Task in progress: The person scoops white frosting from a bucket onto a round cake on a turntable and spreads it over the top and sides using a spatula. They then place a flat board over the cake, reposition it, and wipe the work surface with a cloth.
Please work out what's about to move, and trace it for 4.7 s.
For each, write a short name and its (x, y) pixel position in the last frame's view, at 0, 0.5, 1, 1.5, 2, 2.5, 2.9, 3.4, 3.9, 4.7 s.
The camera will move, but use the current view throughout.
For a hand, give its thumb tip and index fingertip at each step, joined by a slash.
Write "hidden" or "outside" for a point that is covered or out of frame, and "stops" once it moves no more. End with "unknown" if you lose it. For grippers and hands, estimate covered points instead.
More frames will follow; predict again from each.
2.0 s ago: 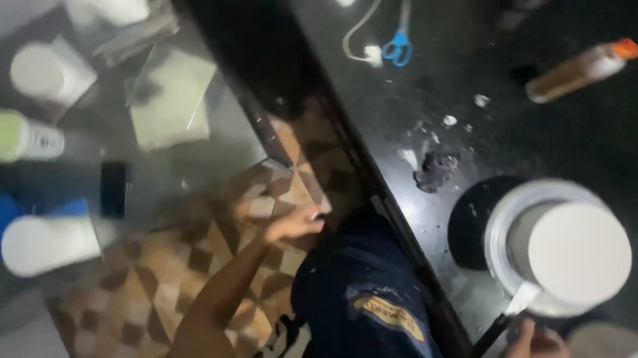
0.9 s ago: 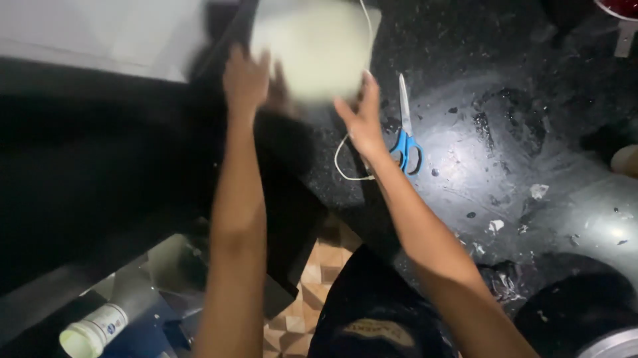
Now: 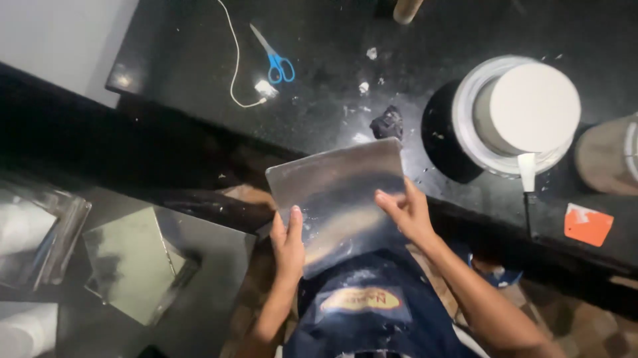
square silver cake board: (341, 205) (374, 189) (452, 228) (459, 225) (460, 228) (417, 208) (416, 214) (403, 214) (462, 260) (474, 245)
left hand: (292, 209)/(292, 200) (331, 214)/(334, 201) (396, 242)/(385, 224) (408, 247)/(384, 225) (395, 240)/(386, 227) (334, 224)/(334, 197) (349, 234)/(326, 203) (338, 220)/(326, 188) (371, 271)/(394, 232) (410, 271)/(409, 246)
right hand: (377, 196)/(381, 174) (463, 202)/(446, 191) (485, 203)/(485, 165) (493, 202)/(496, 171) (497, 200)/(497, 165) (535, 197)/(516, 186) (480, 192)/(478, 168) (490, 206)/(475, 175) (515, 182)/(503, 174) (523, 192)/(529, 175)

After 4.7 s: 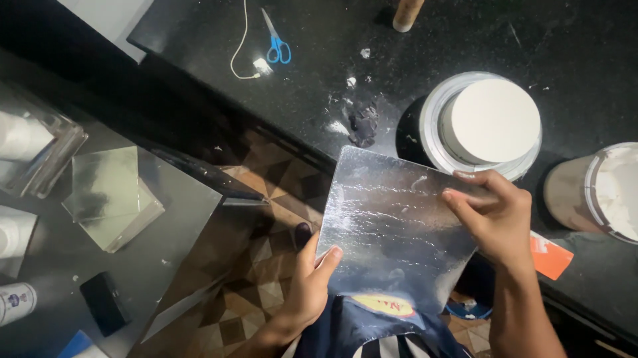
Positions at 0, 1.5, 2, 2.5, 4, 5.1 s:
square silver cake board: (396, 234) (326, 209) (381, 199) (406, 173) (324, 158) (112, 275)
round white frosted cake: (492, 122) (492, 122) (492, 122) (492, 122) (340, 157) (103, 272)
long metal spatula with black handle: hidden (486, 191) (480, 190) (486, 180) (381, 209) (412, 192)
left hand: (338, 249)/(344, 228) (244, 220)/(258, 226) (302, 205)/(317, 201) (339, 173)/(358, 172) (308, 175)/(325, 165) (152, 275)/(173, 255)
right hand: (448, 196)/(457, 181) (485, 201)/(479, 199) (472, 196)/(463, 199) (479, 190)/(471, 198) (388, 217)/(390, 226) (461, 205)/(464, 204)

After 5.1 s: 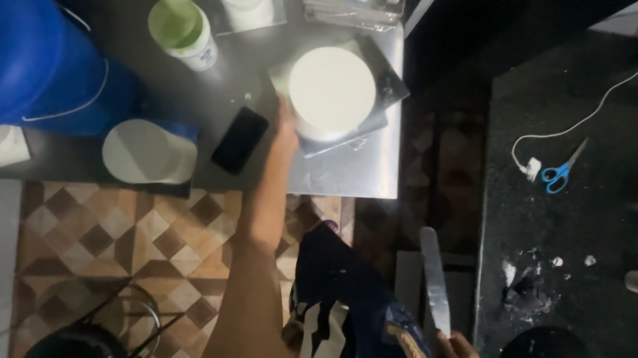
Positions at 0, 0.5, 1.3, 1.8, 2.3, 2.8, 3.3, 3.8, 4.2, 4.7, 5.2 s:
square silver cake board: (329, 99) (343, 26) (343, 26) (343, 26) (343, 26) (343, 26) (343, 26) (343, 26) (343, 26) hidden hidden
round white frosted cake: (332, 92) (342, 19) (342, 19) (342, 19) (342, 19) (342, 19) (342, 19) (342, 19) (342, 19) (342, 19) hidden
long metal spatula with black handle: (436, 293) (435, 279) (436, 326) (444, 290) (475, 305) (475, 294) outside outside outside stops
dark frosting-stained cloth: (525, 295) (525, 295) (525, 295) (525, 295) (488, 261) (522, 276) (579, 246) outside (495, 301) (517, 254) (499, 269)
round silver cake turntable: hidden hidden (477, 271) (519, 304) (508, 342) (508, 342) (508, 342) (508, 342) (508, 342) (529, 334) (536, 322)
left hand: (278, 93)/(293, 97) (259, 75)/(280, 78) (501, 219)/(491, 218) (448, 270)/(449, 270) (493, 259)/(485, 256) (511, 291)/(513, 264) (560, 251)/(568, 240) outside (514, 281)/(520, 263) (507, 263)/(499, 264) (518, 266)/(507, 268)
right hand: (440, 332)/(441, 335) (437, 313)/(439, 312) (440, 354)/outside (449, 333)/(470, 334) (457, 320)/(467, 325) (472, 298)/(474, 302) outside outside outside (555, 282)/(572, 277) (537, 291)/(554, 285)

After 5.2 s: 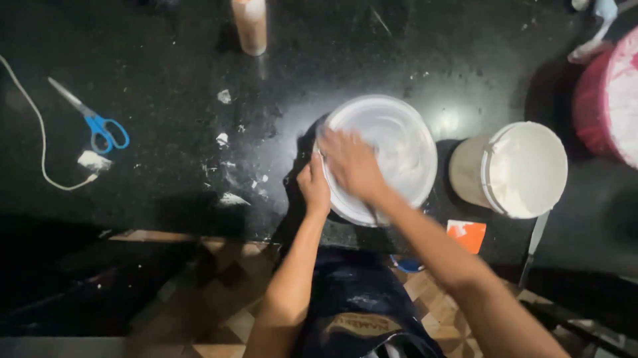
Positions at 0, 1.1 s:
dark frosting-stained cloth: (334, 144) (380, 216)
round silver cake turntable: (375, 160) (392, 161)
left hand: (315, 155)/(324, 156) (360, 214)/(367, 212)
right hand: (335, 157)/(328, 135) (381, 230)/(407, 211)

